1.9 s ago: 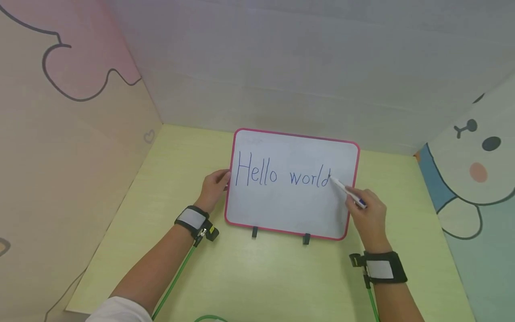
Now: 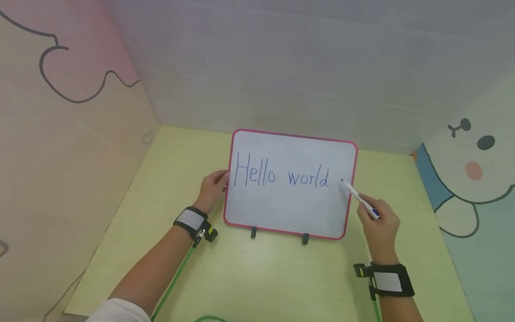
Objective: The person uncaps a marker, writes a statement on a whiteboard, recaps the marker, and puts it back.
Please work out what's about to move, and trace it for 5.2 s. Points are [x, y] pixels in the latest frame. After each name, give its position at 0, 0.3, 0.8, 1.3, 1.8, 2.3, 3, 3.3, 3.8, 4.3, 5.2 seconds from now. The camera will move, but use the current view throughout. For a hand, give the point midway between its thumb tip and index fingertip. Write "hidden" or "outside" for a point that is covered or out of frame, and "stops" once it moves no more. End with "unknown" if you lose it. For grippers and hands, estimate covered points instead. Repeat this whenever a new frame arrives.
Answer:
white whiteboard marker: [360, 199] [360, 196] [359, 189] [358, 187] [357, 191] [356, 197] [361, 200] [356, 203] stops
right hand: [361, 199] [361, 197] [360, 192] [357, 188] [358, 193] [357, 198] [363, 202] [358, 204] stops

